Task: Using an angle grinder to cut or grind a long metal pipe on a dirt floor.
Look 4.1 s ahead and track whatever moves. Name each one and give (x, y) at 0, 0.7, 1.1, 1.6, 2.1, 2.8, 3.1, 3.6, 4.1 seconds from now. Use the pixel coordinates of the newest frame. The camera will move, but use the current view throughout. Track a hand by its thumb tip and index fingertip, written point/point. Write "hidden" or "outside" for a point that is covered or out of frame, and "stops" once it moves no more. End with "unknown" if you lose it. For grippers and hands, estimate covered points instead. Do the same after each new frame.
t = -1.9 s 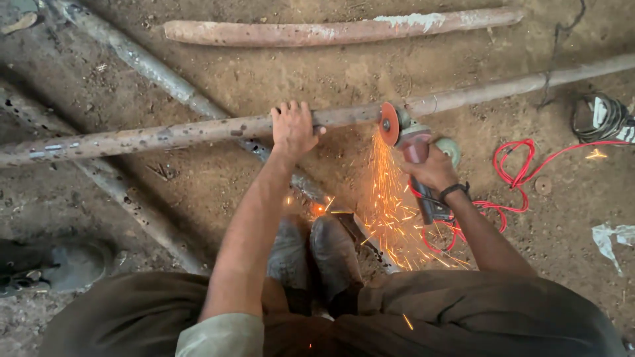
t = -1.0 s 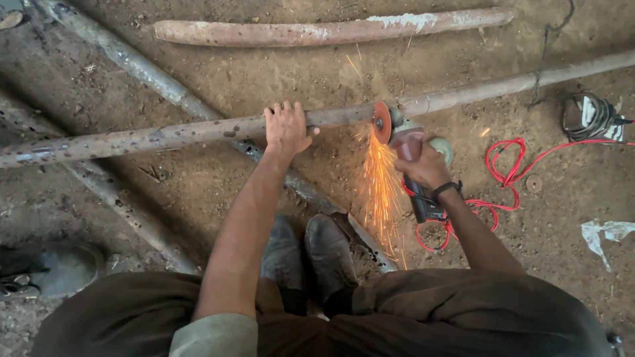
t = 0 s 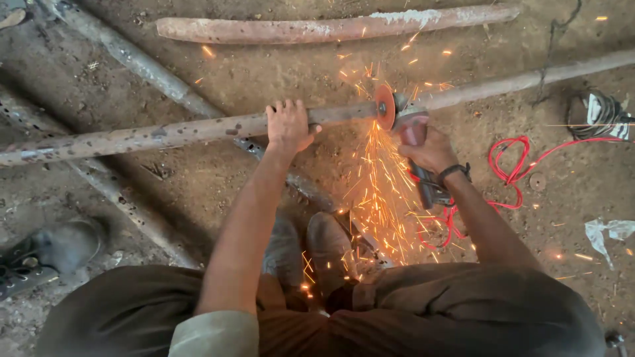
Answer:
angle grinder with orange disc: (413, 132) (412, 131) (414, 127) (416, 117) (418, 114) (418, 131) (413, 151) (405, 156) (402, 159)
right hand: (401, 151)/(413, 139) (402, 147)/(413, 132) (404, 144)/(414, 128) (406, 136)/(411, 128) (408, 132)/(418, 131) (407, 149)/(416, 127) (403, 166)/(412, 150) (394, 168)/(405, 151) (390, 170)/(405, 153)

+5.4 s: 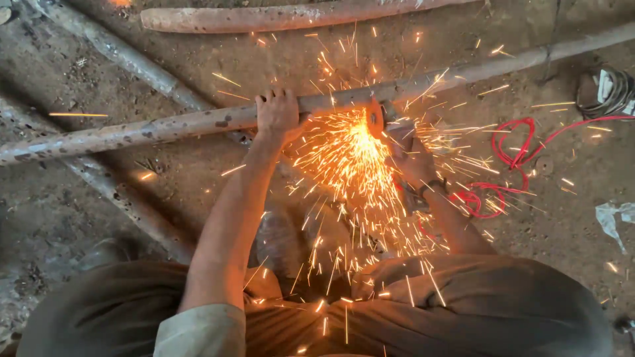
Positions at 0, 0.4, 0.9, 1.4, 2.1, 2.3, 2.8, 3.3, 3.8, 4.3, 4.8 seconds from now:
angle grinder with orange disc: (402, 147) (398, 158) (411, 161) (428, 196) (430, 198) (432, 198) (440, 206) (434, 203) stops
long metal pipe: (311, 103) (312, 103) (316, 98) (317, 101) (322, 102) (318, 102) (320, 110) (327, 109) (330, 104) (330, 106) (325, 97)
left hand: (312, 119)/(288, 95) (312, 120)/(290, 96) (314, 116)/(293, 86) (305, 118)/(298, 102) (308, 103)/(314, 87) (303, 103)/(308, 87) (299, 124)/(306, 102) (309, 117)/(318, 93) (311, 117)/(318, 91) (315, 119)/(319, 94) (318, 111)/(310, 93)
right hand: (387, 157)/(407, 141) (385, 167)/(405, 149) (400, 173)/(410, 162) (415, 208)/(424, 195) (422, 208)/(427, 194) (419, 208)/(429, 195) (426, 216)/(432, 204) (420, 211)/(425, 199) stops

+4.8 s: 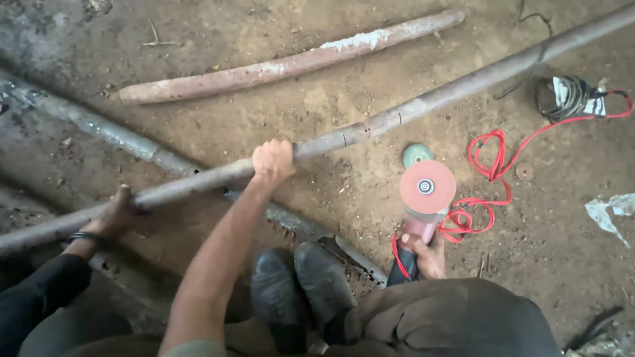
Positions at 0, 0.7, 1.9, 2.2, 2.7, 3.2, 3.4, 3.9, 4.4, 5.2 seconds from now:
angle grinder with orange disc: (419, 226) (402, 212) (373, 169) (373, 169) (374, 164) (375, 166) (379, 165) (375, 162) (374, 156) (373, 157)
left hand: (295, 164)/(286, 150) (283, 155)/(279, 143) stops
right hand: (407, 238)/(411, 224) (392, 225)/(399, 211) (361, 182)/(377, 161) (363, 182)/(379, 167) (361, 178)/(380, 158) (361, 179)/(382, 157) (365, 185)/(378, 173) (361, 176)/(379, 162) (359, 171)/(381, 153) (361, 171)/(378, 153)

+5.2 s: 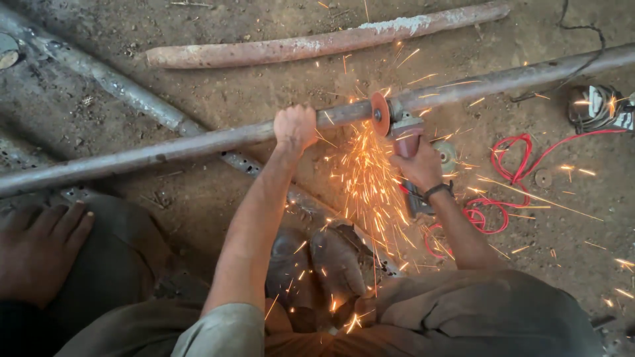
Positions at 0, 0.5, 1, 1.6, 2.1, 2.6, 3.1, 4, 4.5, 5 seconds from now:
angle grinder with orange disc: (407, 145) (405, 145) (453, 151) (460, 151) (462, 147) (462, 147) (462, 146) (462, 146) (463, 137) (461, 136)
right hand: (392, 158)/(411, 141) (390, 157)/(404, 140) (438, 165)/(460, 149) (446, 161)/(466, 147) (447, 157)/(466, 141) (446, 156)/(469, 142) (447, 156)/(466, 139) (447, 156)/(465, 138) (447, 149)/(467, 133) (446, 149)/(464, 138)

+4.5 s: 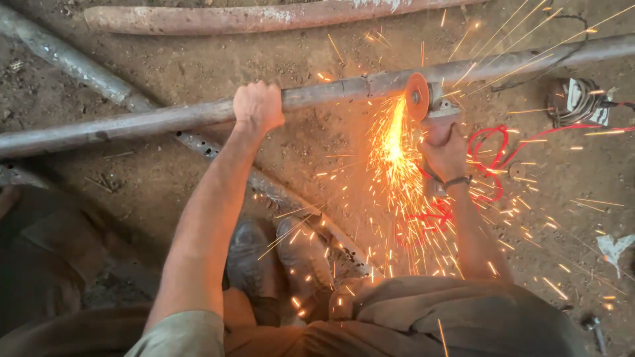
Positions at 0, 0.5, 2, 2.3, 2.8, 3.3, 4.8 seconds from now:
angle grinder with orange disc: (439, 129) (437, 127) (438, 126) (438, 125) (438, 126) (436, 125) (437, 157)
left hand: (277, 114)/(272, 100) (275, 113)/(270, 98) (278, 113)/(273, 96) (278, 112)/(274, 97) (277, 113)/(273, 97) (276, 111)/(274, 98) (158, 118)/(158, 85)
right hand: (422, 140)/(443, 125) (421, 140)/(440, 130) (420, 137)/(437, 131) (421, 137)/(437, 125) (419, 137)/(443, 126) (418, 139)/(442, 123) (427, 167)/(433, 153)

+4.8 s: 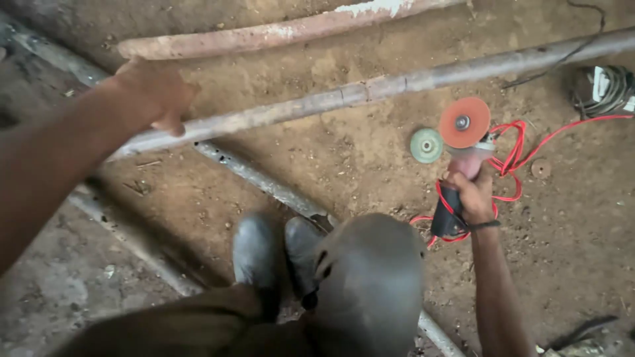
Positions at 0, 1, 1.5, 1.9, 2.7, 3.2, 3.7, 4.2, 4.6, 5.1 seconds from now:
angle grinder with orange disc: (464, 164) (442, 161) (434, 148) (429, 151) (432, 149) (434, 141) (437, 144) (437, 147) (440, 142) (441, 130)
long metal pipe: (293, 109) (276, 114) (273, 116) (271, 117) (274, 115) stops
left hand: (181, 137)/(182, 106) (251, 128)/(254, 118) (251, 134)/(251, 122) (247, 132)/(247, 123) (253, 131)/(251, 119) (252, 132)/(251, 120) (254, 130)/(252, 119) stops
right hand: (453, 174)/(460, 159) (424, 171)/(447, 155) (417, 155)/(436, 146) (413, 158)/(426, 148) (415, 157)/(437, 145) (416, 150)/(437, 139) (418, 153)/(438, 146) (419, 157)/(441, 146) (422, 154)/(440, 144) (421, 147)/(435, 138)

